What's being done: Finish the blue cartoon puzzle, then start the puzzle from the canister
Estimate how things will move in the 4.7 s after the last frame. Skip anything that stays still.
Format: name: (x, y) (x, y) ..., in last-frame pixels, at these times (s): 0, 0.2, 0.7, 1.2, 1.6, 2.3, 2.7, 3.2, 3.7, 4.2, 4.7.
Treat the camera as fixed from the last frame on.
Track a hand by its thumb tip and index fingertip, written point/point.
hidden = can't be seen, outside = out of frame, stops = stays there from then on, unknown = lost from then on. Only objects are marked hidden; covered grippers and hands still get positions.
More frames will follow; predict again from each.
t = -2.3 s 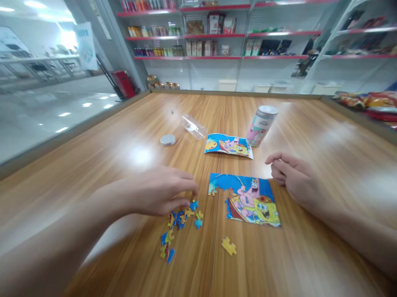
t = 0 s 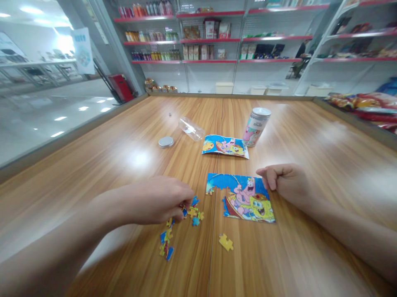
blue and orange striped puzzle piece: (184, 214) (187, 210) (209, 214) (210, 211) (210, 207) (213, 210) (212, 206) (213, 205) (214, 214) (229, 191) (229, 194)
left hand: (179, 215)/(181, 215) (187, 201)/(193, 212) (201, 216)/(194, 208) (204, 207)/(207, 211) (209, 211)/(208, 206) (210, 213)/(209, 210) (209, 212)/(209, 209) (208, 208)/(205, 200) (214, 218)/(217, 196) (216, 227)/(227, 196) (217, 240)/(234, 206)
right hand: (262, 179)/(274, 191) (264, 180)/(273, 191) (262, 182)/(270, 192) (264, 183)/(268, 192) (267, 184)/(267, 193) (259, 183)/(259, 198) (223, 220)/(215, 193) (217, 209)/(219, 208) (219, 220)/(217, 216) (229, 185)/(226, 185) (228, 189)/(226, 188)

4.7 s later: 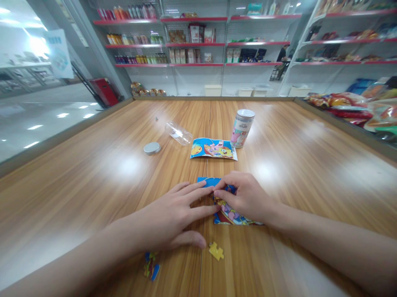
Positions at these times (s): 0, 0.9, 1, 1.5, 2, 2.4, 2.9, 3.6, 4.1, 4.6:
left hand: (208, 250)/(224, 210) (207, 248)/(222, 211) (208, 248)/(220, 212) (210, 238)/(223, 209) (210, 237)/(222, 209) (208, 235)/(219, 205) (207, 248)/(218, 213) (212, 250)/(217, 220) (213, 250)/(222, 217) (213, 251)/(222, 217)
right hand: (217, 193)/(215, 193) (221, 188)/(215, 185) (223, 190)/(216, 187) (227, 199)/(227, 199) (224, 202)/(225, 204) (224, 203)/(226, 205) (228, 205)/(230, 203) (227, 204)/(229, 205) (223, 203)/(224, 206) (225, 197)/(233, 205)

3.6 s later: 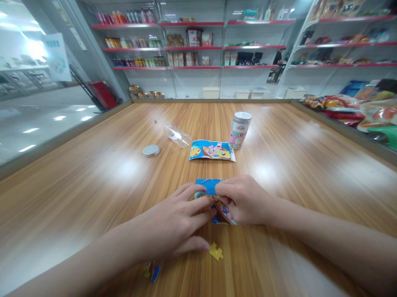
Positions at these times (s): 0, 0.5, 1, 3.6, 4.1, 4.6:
blue puzzle piece with yellow tip: hidden hidden hidden (175, 211) (184, 207) (192, 208)
left hand: (212, 250)/(216, 221) (213, 250)/(221, 217) (212, 252)/(221, 217) (170, 210)/(171, 211) (182, 211)/(181, 208) (188, 210)/(187, 210)

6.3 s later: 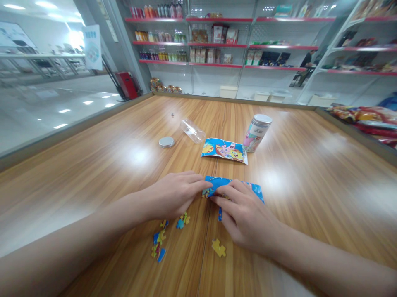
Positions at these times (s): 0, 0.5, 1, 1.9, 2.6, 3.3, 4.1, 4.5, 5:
blue puzzle piece with yellow tip: (211, 193) (211, 194) (211, 195) (202, 201) (205, 199) (207, 201) (197, 223) stops
yellow puzzle piece: (218, 247) (218, 247) (218, 247) (218, 247) (218, 247) (218, 247) (218, 247) (210, 249) (211, 251)
left hand: (195, 193)/(213, 190) (194, 194)/(207, 197) (194, 193)/(210, 193) (200, 194)/(207, 194) (204, 205)/(200, 200) (203, 198)/(202, 199) (201, 196)/(203, 198) (190, 190)/(190, 192) (182, 198)/(173, 198)
right hand: (223, 211)/(211, 203) (224, 211)/(211, 204) (224, 212)/(212, 209) (221, 224)/(205, 222) (225, 205)/(212, 203) (224, 216)/(210, 214) (225, 244)/(217, 242) (215, 246)/(223, 242) (231, 227)/(240, 241)

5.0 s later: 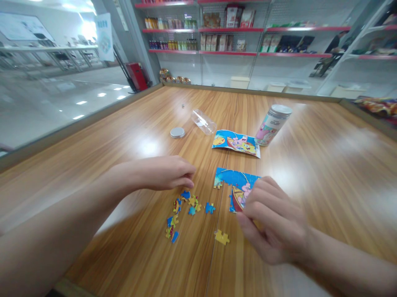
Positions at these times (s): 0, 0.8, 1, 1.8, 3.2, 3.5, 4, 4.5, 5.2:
blue puzzle piece with yellow tip: (210, 208) (210, 208) (210, 208) (210, 208) (210, 208) (210, 208) (209, 220) (207, 230) (207, 230)
dark blue puzzle piece with orange edge: (185, 196) (208, 189) (217, 192) (217, 206) (221, 224) (220, 236) (223, 240) stops
turquoise and yellow puzzle piece: (194, 210) (194, 210) (194, 210) (194, 210) (194, 210) (194, 210) (203, 210) (209, 206) (216, 202)
yellow puzzle piece: (221, 238) (221, 238) (221, 238) (221, 238) (221, 238) (223, 251) (221, 256) stops
left hand: (193, 187)/(185, 186) (206, 187)/(208, 190) (210, 185)/(214, 186) (209, 183)/(209, 186) (199, 186)/(191, 187) (188, 213)/(189, 208) (198, 208)/(198, 207) (204, 205)/(207, 198) (210, 204)/(210, 200)
right hand: (244, 217)/(254, 231) (232, 204)/(235, 211) (233, 200)/(232, 206) (232, 207)/(222, 206) (224, 221)/(231, 225) (222, 235)/(227, 236) (223, 233)/(214, 225) (224, 226)/(216, 220) (225, 220)/(220, 216)

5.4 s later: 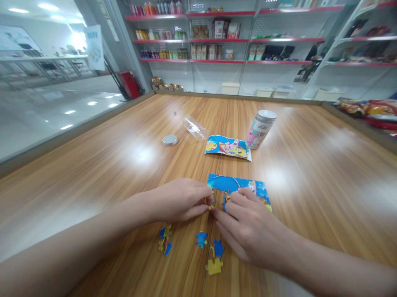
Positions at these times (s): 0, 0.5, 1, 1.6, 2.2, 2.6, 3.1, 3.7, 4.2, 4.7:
partly assembled blue cartoon puzzle: (239, 198) (239, 198) (241, 204) (241, 206) (241, 206) (241, 206) (234, 198) stops
turquoise and yellow puzzle piece: (212, 205) (212, 203) (217, 214) (212, 209) (211, 210) (213, 208) (209, 194) stops
left hand: (206, 207)/(205, 207) (209, 216)/(219, 188) (207, 222)/(213, 205) (207, 219)/(209, 211) (205, 217)/(210, 211) (206, 211)/(210, 208) (203, 191)/(208, 191) (203, 196)/(214, 197) (201, 193)/(213, 195) (201, 193)/(212, 195)
right hand: (221, 223)/(222, 224) (220, 220)/(221, 223) (218, 219)/(222, 217) (225, 210)/(225, 212) (219, 217)/(219, 222) (223, 218)/(221, 221) (224, 206)/(219, 201) (224, 209)/(216, 202) (224, 207)/(215, 194) (222, 237)/(207, 231)

